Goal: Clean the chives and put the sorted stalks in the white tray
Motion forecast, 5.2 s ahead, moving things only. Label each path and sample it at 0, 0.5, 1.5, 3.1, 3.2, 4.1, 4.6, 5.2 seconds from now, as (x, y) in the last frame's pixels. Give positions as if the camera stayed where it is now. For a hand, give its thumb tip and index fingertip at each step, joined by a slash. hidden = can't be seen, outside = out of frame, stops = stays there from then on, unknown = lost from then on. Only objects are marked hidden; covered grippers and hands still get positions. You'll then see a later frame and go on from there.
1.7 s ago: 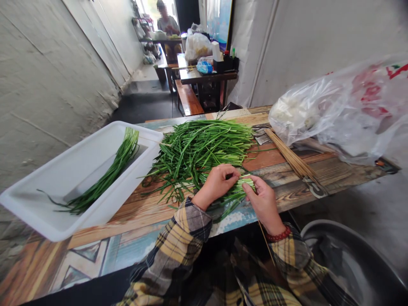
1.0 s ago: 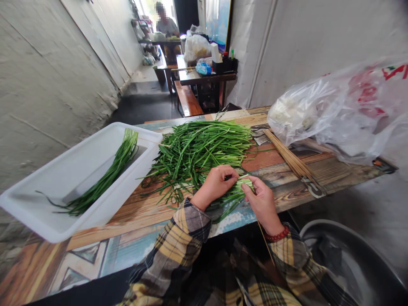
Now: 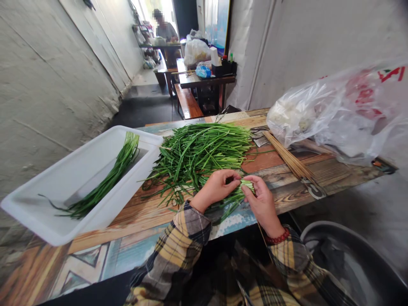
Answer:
small bunch of chives: (237, 196) (231, 187) (234, 180) (229, 176) (229, 176) (232, 176) (236, 171) (239, 174)
bamboo skewer: (264, 238) (266, 231) hidden (273, 232) (273, 232) (273, 232) (272, 225) (273, 226)
left hand: (240, 182)/(243, 183) (235, 174)/(233, 181) (242, 170)/(234, 177) (246, 171)/(244, 177) (247, 170)/(244, 176) (253, 173)/(252, 180) (237, 178)/(239, 174) (243, 163)/(245, 169)
right hand: (243, 187)/(244, 180) (248, 186)/(242, 180) (245, 182)/(236, 188) (250, 184)/(245, 187) unknown

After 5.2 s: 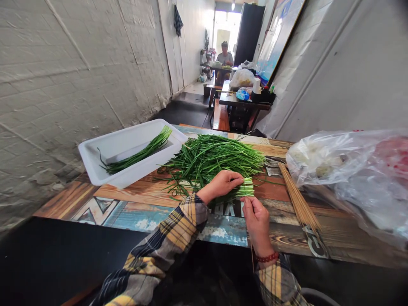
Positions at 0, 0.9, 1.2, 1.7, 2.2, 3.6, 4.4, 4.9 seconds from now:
small bunch of chives: (238, 190) (236, 192) (238, 193) (235, 197) (235, 205) (230, 208) (229, 204) (229, 205)
bamboo skewer: (252, 252) (252, 251) (252, 252) (249, 255) (241, 249) (241, 255) (238, 261) (241, 256)
single chive stalk: hidden hidden hidden hidden hidden (245, 192) (240, 181) (241, 183)
left hand: (245, 181)/(245, 187) (244, 182)/(238, 191) (245, 184)/(235, 192) (244, 188)/(235, 195) (245, 197)/(242, 200) (239, 192)/(241, 193) (237, 182)/(236, 185) (239, 185)/(239, 185)
right hand: (246, 200)/(239, 202) (245, 199)/(238, 206) (245, 201)/(240, 209) (244, 204)/(237, 210) (249, 195)/(245, 196) (247, 201)/(242, 207) (247, 200)/(243, 206) (248, 200)/(243, 202)

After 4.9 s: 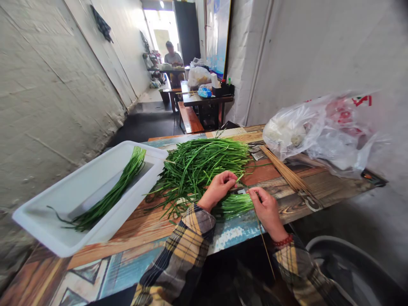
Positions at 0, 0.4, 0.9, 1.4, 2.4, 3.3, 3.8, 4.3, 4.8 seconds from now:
single chive stalk: (239, 178) (240, 183) (242, 188) (241, 189) (243, 185) (245, 186) (246, 186) (246, 187) (247, 190)
left hand: (238, 181)/(237, 181) (239, 185)/(239, 185) (239, 186)/(241, 188) (239, 181)/(236, 183) (240, 187)/(242, 189) (242, 188)/(245, 189) (243, 189)/(245, 191) (241, 188)/(244, 190) (242, 190)/(245, 194)
right hand: (251, 192)/(247, 195) (251, 191)/(247, 195) (251, 191)/(245, 193) (251, 192)/(245, 194) (250, 193)/(245, 193) (250, 192)/(244, 190) (249, 192)/(244, 191) (250, 193)/(249, 183) (252, 192)/(249, 188)

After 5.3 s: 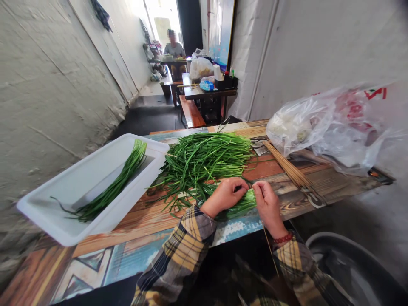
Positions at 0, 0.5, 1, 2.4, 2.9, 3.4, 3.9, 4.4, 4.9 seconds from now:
small bunch of chives: (242, 204) (236, 200) (233, 200) (232, 202) (232, 202) (231, 202) (229, 202) (232, 202) (240, 201)
single chive stalk: hidden hidden hidden hidden hidden hidden (183, 156) (214, 143) (243, 179)
left hand: (244, 188)/(249, 190) (222, 170)/(227, 169) (207, 162)/(209, 164) (200, 171)/(200, 172) (175, 174)/(170, 173) (195, 161)/(196, 156) (179, 154)/(187, 156) (211, 151)/(216, 144) (242, 179)/(243, 173)

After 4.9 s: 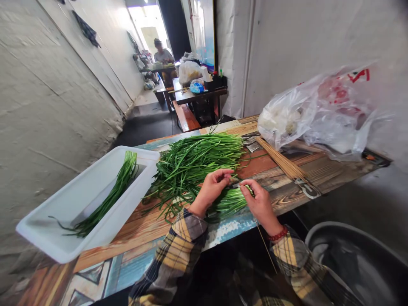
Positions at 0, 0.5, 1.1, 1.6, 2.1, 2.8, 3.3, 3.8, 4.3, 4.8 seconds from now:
left hand: (231, 179)/(234, 173) (232, 182)/(232, 165) (235, 183)/(237, 179) (234, 183)/(236, 185) (234, 183)/(237, 185) (234, 182)/(237, 186) (234, 183)/(238, 186) (236, 185)/(239, 188) (235, 185)/(238, 186) (234, 183)/(237, 185)
right hand: (241, 187)/(240, 186) (241, 187)/(240, 186) (242, 187)/(240, 184) (241, 188)/(239, 186) (241, 188)/(238, 186) (241, 188)/(238, 187) (241, 188)/(241, 177) (241, 188)/(242, 183) (241, 188)/(244, 180) (240, 188)/(238, 186)

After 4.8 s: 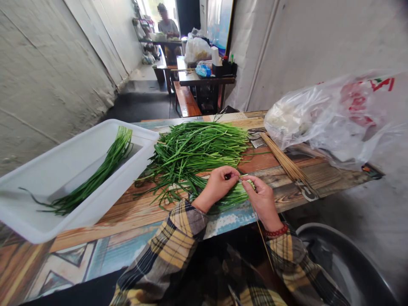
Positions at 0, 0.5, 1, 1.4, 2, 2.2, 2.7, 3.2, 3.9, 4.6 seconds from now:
left hand: (238, 177)/(240, 179) (238, 176)/(240, 178) (238, 176)/(241, 180) (238, 177)/(241, 181) (240, 180)/(244, 184) (239, 181)/(245, 184) (229, 168)/(235, 168) (202, 153)/(205, 151) (206, 159)/(207, 163) (237, 175)/(240, 176)
right hand: (244, 182)/(241, 180) (244, 182)/(239, 179) (243, 182)/(240, 181) (243, 182)/(244, 174) (246, 181)/(246, 179) (254, 179)/(248, 181) (260, 178)/(247, 179) (247, 180)/(245, 181) stops

